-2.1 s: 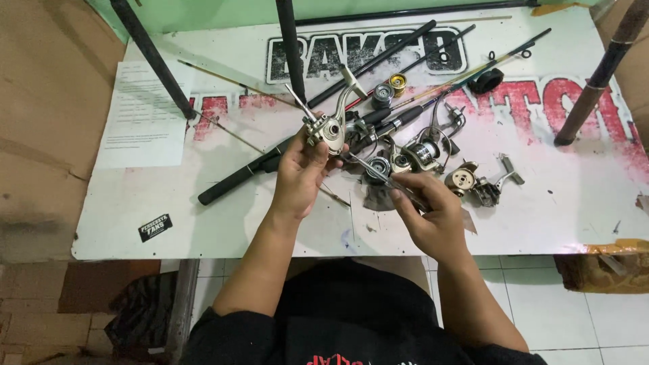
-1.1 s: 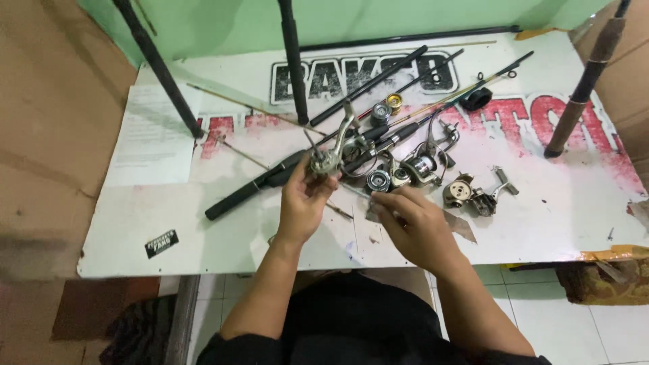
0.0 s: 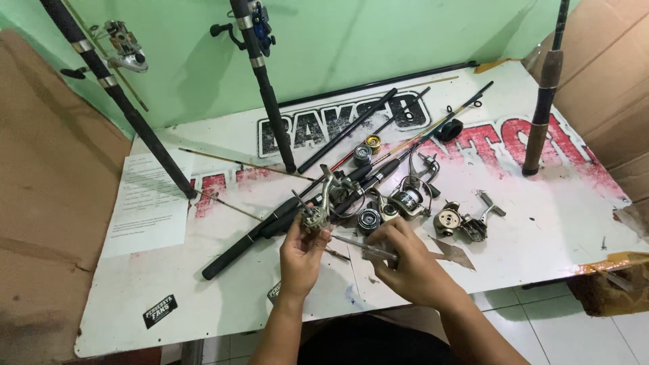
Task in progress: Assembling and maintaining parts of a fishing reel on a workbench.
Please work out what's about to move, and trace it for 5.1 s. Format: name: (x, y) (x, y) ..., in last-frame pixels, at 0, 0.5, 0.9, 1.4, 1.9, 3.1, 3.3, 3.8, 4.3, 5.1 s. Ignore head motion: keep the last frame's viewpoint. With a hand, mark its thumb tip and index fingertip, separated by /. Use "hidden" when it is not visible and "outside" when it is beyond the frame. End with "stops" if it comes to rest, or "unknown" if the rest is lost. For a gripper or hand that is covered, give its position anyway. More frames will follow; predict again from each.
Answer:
metal screwdriver: (367, 247) (362, 239) (358, 240) (355, 242) (361, 245) (361, 246) (358, 245) (357, 245) (358, 244) (362, 250)
left hand: (329, 235)/(313, 207) (324, 226)/(307, 203) (320, 230)/(299, 204) (323, 234)/(301, 205) (326, 237)/(305, 209) stops
right hand: (376, 265)/(370, 245) (377, 243)/(371, 237) (369, 245)/(364, 238) (368, 248)/(363, 242) (369, 254)/(365, 248) (364, 252)/(364, 244) (368, 250)/(364, 239) (368, 248)/(365, 239) (368, 251)/(365, 241) (365, 262)/(362, 246)

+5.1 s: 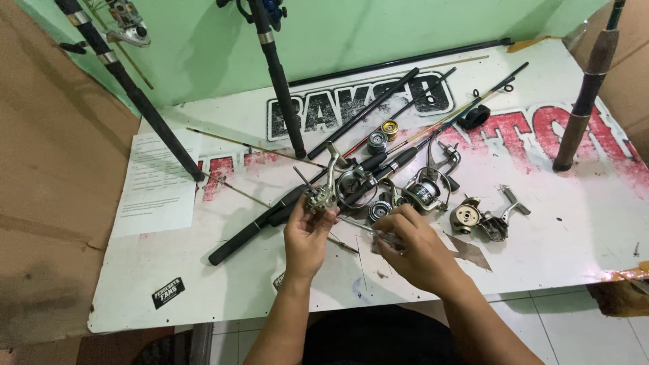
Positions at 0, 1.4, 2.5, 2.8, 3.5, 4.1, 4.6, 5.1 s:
silver reel body with shaft: (322, 197) (312, 207) (321, 213) (326, 215) (332, 230) (324, 226) (317, 224) (300, 218)
metal screwdriver: (374, 232) (406, 205) (416, 200) (397, 207) (453, 199) (446, 196) (441, 192) (430, 184)
left hand: (332, 214)/(314, 190) (318, 219)/(302, 197) (324, 227)/(311, 204) (330, 232)/(316, 204) (345, 242)/(333, 220) (337, 238)/(323, 215) (328, 236)/(310, 213) (312, 224)/(293, 209)
right hand: (377, 244)/(375, 228) (405, 222)/(410, 200) (402, 215)/(405, 201) (390, 226)/(389, 210) (448, 209)/(446, 200) (438, 205)/(445, 190) (433, 201)/(435, 189) (417, 201)/(420, 191)

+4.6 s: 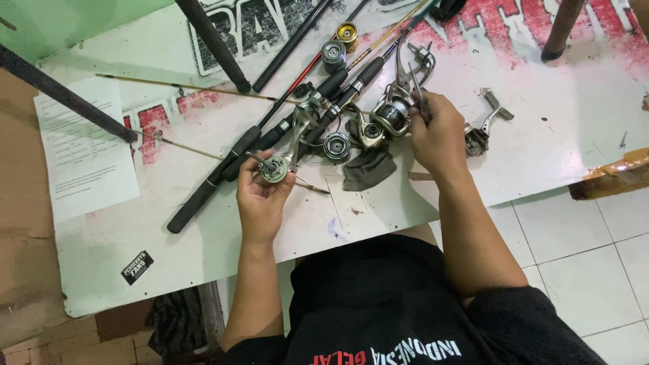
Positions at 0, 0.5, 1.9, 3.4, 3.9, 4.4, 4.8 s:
silver reel body with shaft: (276, 166) (252, 165) (310, 149) (318, 152) stops
silver reel rotor with bail wire: (313, 116) (313, 116) (358, 81) (346, 127) (324, 146) (280, 143) (284, 146)
metal screwdriver: (421, 99) (406, 91) (415, 69) (396, 105) (369, 120) (364, 134) (356, 150)
left hand: (291, 177)/(266, 153) (268, 169)/(243, 153) (326, 163)/(303, 143) (325, 169)/(306, 136) (301, 155)/(310, 122) (283, 144)/(270, 121) (290, 149)/(275, 127)
right hand: (412, 112)/(413, 96) (392, 116)/(394, 103) (394, 77)/(389, 75) (374, 115)/(368, 105) (342, 130)/(337, 111) (333, 154)/(335, 129) (322, 169)/(319, 150)

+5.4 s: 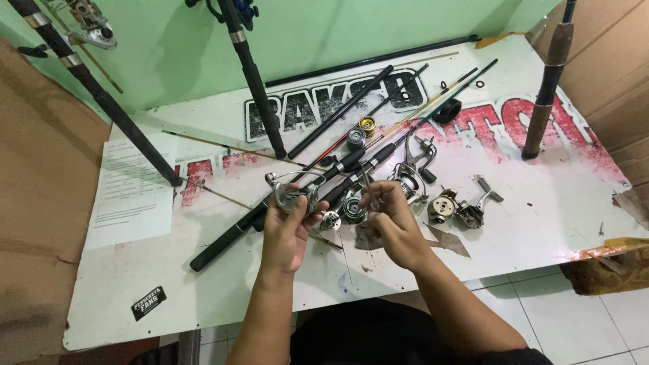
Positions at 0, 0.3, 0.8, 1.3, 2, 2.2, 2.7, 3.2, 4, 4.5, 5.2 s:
silver reel rotor with bail wire: (293, 196) (292, 193) (294, 188) (295, 184) (291, 183) (293, 186) (297, 187) (295, 189) (303, 187) (346, 187) (326, 191)
metal screwdriver: (371, 196) (365, 193) (361, 198) (364, 199) (359, 205) (356, 207) (354, 207) (354, 210) (362, 188) stops
left hand: (301, 200)/(294, 188) (298, 195)/(295, 186) (304, 190)/(296, 172) (308, 188)/(299, 175) (307, 186)/(295, 173) (311, 191)/(296, 175) (315, 195)/(298, 175) (321, 203)/(293, 182) (294, 189)/(293, 160) (355, 215)/(348, 195) (324, 196)/(323, 181)
right hand: (370, 213)/(367, 189) (364, 214)/(362, 185) (369, 212)/(363, 193) (370, 218)/(366, 194) (366, 216)/(359, 201) (364, 218)/(355, 205) (365, 217)/(355, 206) (364, 219)/(356, 209) (367, 204)/(363, 190) (353, 205)/(353, 191) (349, 208)/(349, 184)

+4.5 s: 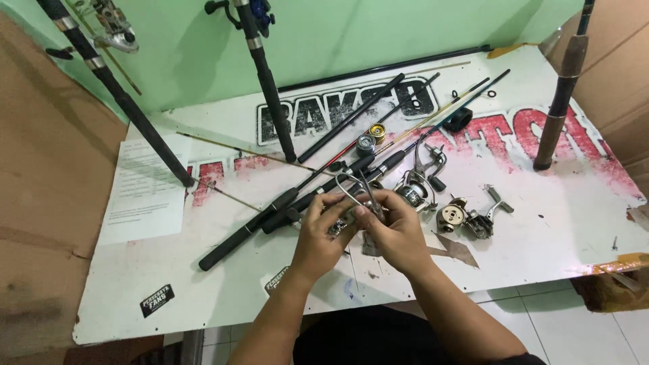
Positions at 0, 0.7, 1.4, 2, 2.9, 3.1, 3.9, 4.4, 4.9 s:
silver reel rotor with bail wire: (355, 195) (335, 198) (299, 191) (295, 191) (298, 194) (300, 194) (294, 192) (294, 192) (297, 196)
metal screwdriver: (373, 201) (369, 199) (354, 213) (353, 215) (356, 215) (355, 216) (346, 219) (344, 215) (347, 213)
left hand: (363, 222)/(357, 203) (333, 202)/(332, 187) (304, 191)/(293, 168) (311, 191)/(288, 167) (317, 193)/(297, 172) (319, 195)/(299, 174) (309, 187)/(296, 170) (309, 185)/(295, 170) (318, 194)/(295, 173)
right hand: (361, 212)/(361, 199) (357, 215)/(358, 191) (362, 222)/(353, 210) (367, 216)/(354, 221) (362, 222)/(360, 215) (361, 223)/(359, 215) (356, 227)/(343, 221) (354, 224)/(351, 217) (360, 223)/(354, 215)

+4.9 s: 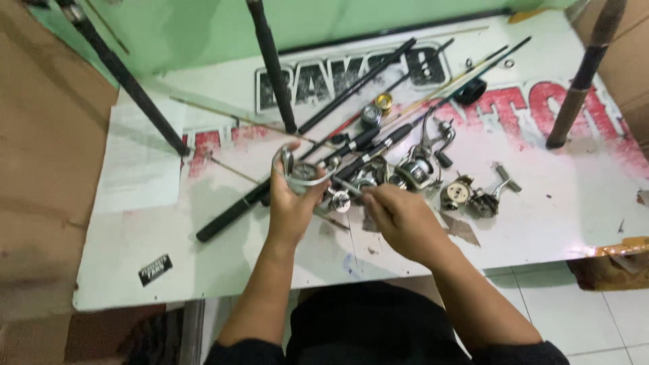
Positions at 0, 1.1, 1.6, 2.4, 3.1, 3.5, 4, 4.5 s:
silver reel rotor with bail wire: (302, 171) (314, 182) (317, 185) (313, 187) (308, 187) (325, 196) stops
metal screwdriver: (355, 191) (364, 189) (363, 192) (356, 197) (372, 196) (373, 196) (382, 198) (386, 207)
left hand: (325, 170)/(300, 146) (349, 190)/(308, 161) (350, 191)/(309, 161) (345, 193)/(305, 163) (339, 190)/(300, 164) (353, 203)/(308, 167) stops
right hand: (368, 201)/(361, 193) (369, 190)/(375, 198) (369, 196)/(370, 199) (363, 204)/(353, 192) (365, 197)/(362, 186) (361, 192)/(355, 206) (359, 200)/(357, 196) (357, 203)/(357, 196)

